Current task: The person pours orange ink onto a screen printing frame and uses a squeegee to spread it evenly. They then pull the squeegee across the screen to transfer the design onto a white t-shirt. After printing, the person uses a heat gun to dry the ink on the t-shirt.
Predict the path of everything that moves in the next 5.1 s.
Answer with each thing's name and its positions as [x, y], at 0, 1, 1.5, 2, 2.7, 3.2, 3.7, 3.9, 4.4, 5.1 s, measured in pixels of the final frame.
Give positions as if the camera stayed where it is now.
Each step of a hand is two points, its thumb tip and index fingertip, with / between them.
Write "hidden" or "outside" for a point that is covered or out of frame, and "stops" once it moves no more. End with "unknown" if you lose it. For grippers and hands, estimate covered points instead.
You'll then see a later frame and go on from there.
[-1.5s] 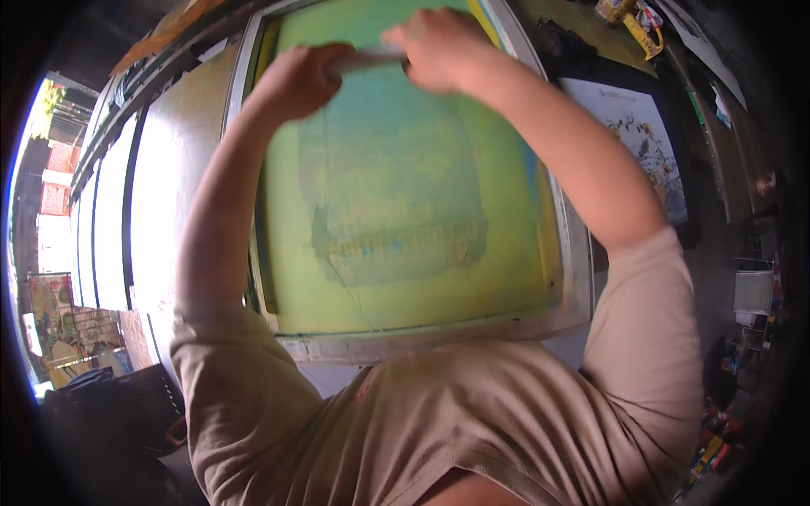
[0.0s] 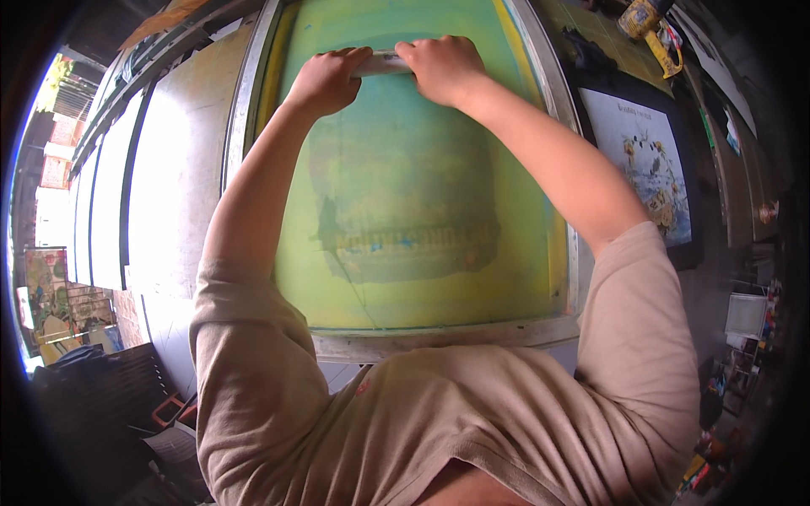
aluminum printing frame with green mesh: [411, 154] [411, 154] [405, 128] [399, 140] [665, 221] [615, 458] [640, 440] [640, 426] [648, 403] [667, 325]
metal squeegee with orange blade: [383, 63] [438, 198] [606, 120] [567, 114] [681, 344] [559, 503] [578, 494] [592, 492] [614, 483] [649, 429]
left hand: [351, 79]/[368, 52] [367, 249]/[334, 180] [264, 200]/[246, 208] [261, 194]/[251, 204] [420, 298]/[395, 258] [515, 413]/[531, 381] [576, 398]/[590, 366] [556, 382]/[569, 345] [492, 358]/[501, 317] [470, 316]/[461, 276]
right hand: [424, 66]/[413, 59] [485, 239]/[477, 203] [620, 139]/[611, 129] [581, 131]/[572, 125] [666, 371]/[670, 348] [541, 505]/[551, 495] [562, 503]/[570, 492] [576, 499]/[583, 489] [597, 493]/[604, 482] [618, 441]/[631, 440]

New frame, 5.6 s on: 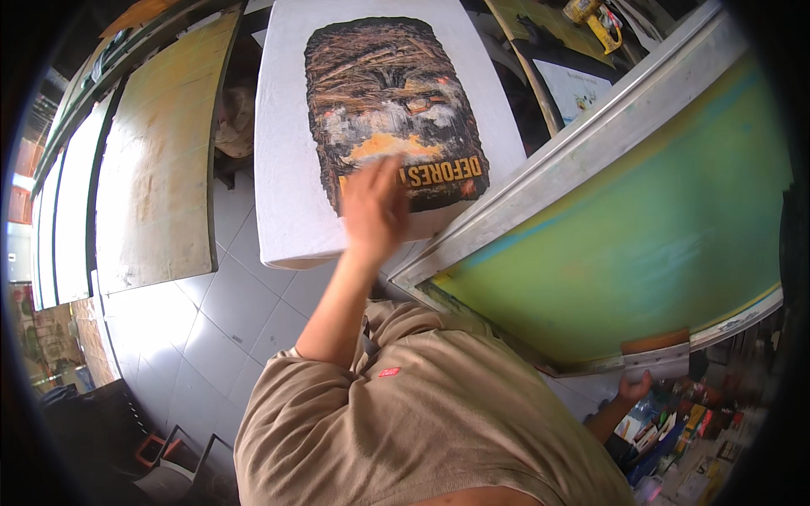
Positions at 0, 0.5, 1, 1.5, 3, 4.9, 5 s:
aluminum printing frame with green mesh: [645, 234] [643, 240] [633, 235] [629, 226] [655, 315] [700, 300] [701, 298]
metal squeegee with orange blade: [656, 355] [650, 359] [645, 352] [644, 348] [575, 422] [648, 398] [653, 392]
left hand: [410, 188]/[401, 157] [388, 170]/[369, 138] [433, 186]/[410, 148] [396, 158]/[357, 127] [587, 234]/[596, 221] [707, 277]/[710, 276] [708, 275]/[710, 275]
right hand: [628, 373]/[643, 369] [621, 374]/[639, 370] [618, 369]/[633, 363] [615, 369]/[631, 363] [560, 438]/[566, 425] [645, 400]/[642, 399] [651, 395]/[649, 395]

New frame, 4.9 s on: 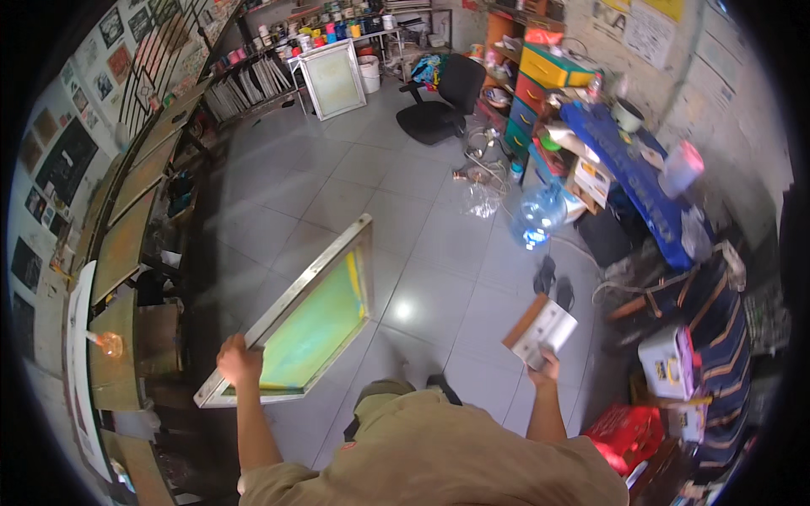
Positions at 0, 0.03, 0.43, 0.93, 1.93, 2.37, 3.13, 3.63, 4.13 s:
aluminum printing frame with green mesh: [310, 326] [306, 323] [307, 273] [322, 186] [363, 101] [371, 91] [381, 92] [375, 94] [371, 94]
metal squeegee with orange blade: [540, 331] [531, 312] [458, 202] [457, 138] [422, 63] [413, 49] [407, 46] [414, 39] [442, 18]
left hand: [251, 351]/[245, 351] [249, 341]/[243, 342] [256, 245]/[248, 242] [292, 132]/[288, 129] [339, 54]/[336, 52] [348, 49]/[346, 48] [357, 52]/[353, 52] [355, 54]/[348, 51] [383, 44]/[383, 41]
right hand: [543, 359]/[542, 347] [535, 333]/[534, 324] [464, 210]/[465, 210] [458, 141]/[460, 145] [419, 63]/[424, 67] [409, 48]/[416, 52] [402, 43]/[408, 49] [415, 36]/[416, 41] [444, 16]/[448, 17]

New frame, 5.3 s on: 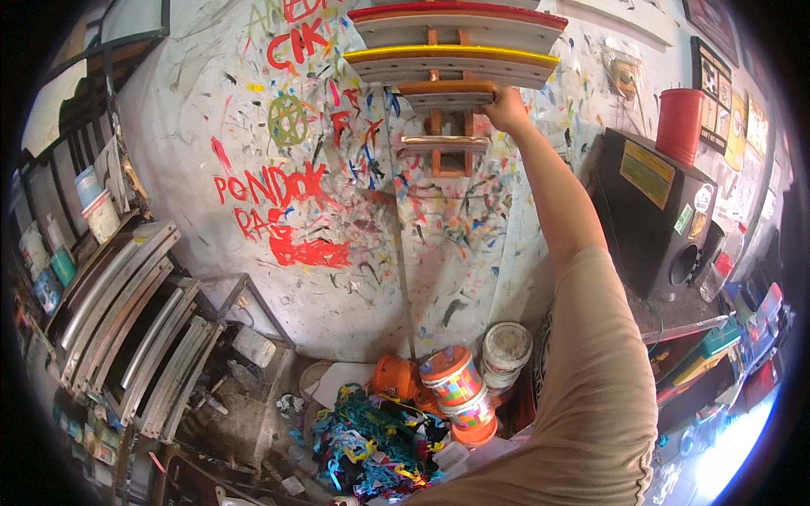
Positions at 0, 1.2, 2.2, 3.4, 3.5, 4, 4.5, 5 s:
right hand: [483, 106]/[479, 88] outside unknown

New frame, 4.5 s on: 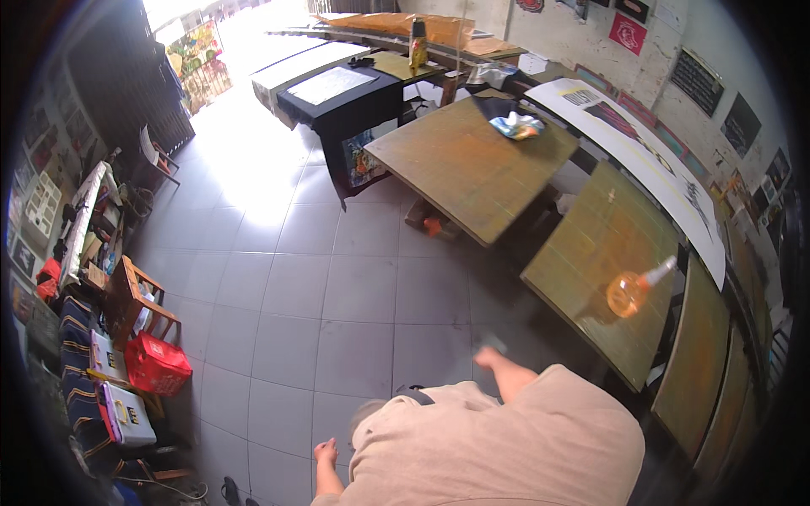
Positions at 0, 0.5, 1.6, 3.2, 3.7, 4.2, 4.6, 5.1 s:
yellow heat gun: [418, 46] [418, 46] [425, 49] hidden [304, 35] [292, 44] stops
left hand: [335, 437]/[333, 443] [266, 360]/[265, 367] [271, 251]/[266, 258] [277, 81]/[275, 72] [276, 78]/[278, 66] [272, 76]/[275, 73] stops
right hand: [474, 360]/[479, 361] [338, 244]/[341, 242] [436, 64]/[433, 68] unknown

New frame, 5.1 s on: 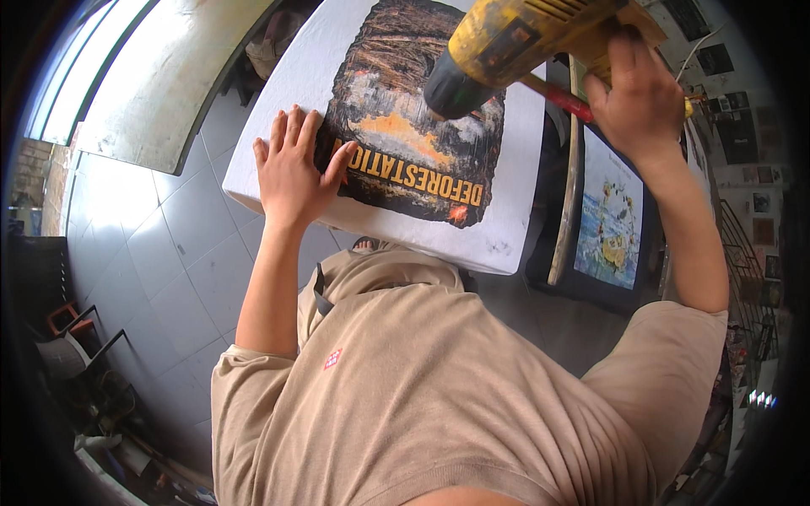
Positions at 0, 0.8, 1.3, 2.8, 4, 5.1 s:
yellow heat gun: [525, 35] [492, 35] [488, 25] [470, 29] [443, 57] [540, 92]
left hand: [348, 147]/[311, 112] [348, 146]/[315, 111] [349, 149]/[314, 113] [282, 154]/[283, 126] [287, 153]/[293, 131] [281, 146]/[282, 127]
right hand: [600, 68]/[610, 32] [571, 66]/[571, 15] [565, 56]/[570, 9] [523, 52]/outside [494, 72]/[529, 12] [582, 116]/[625, 68]

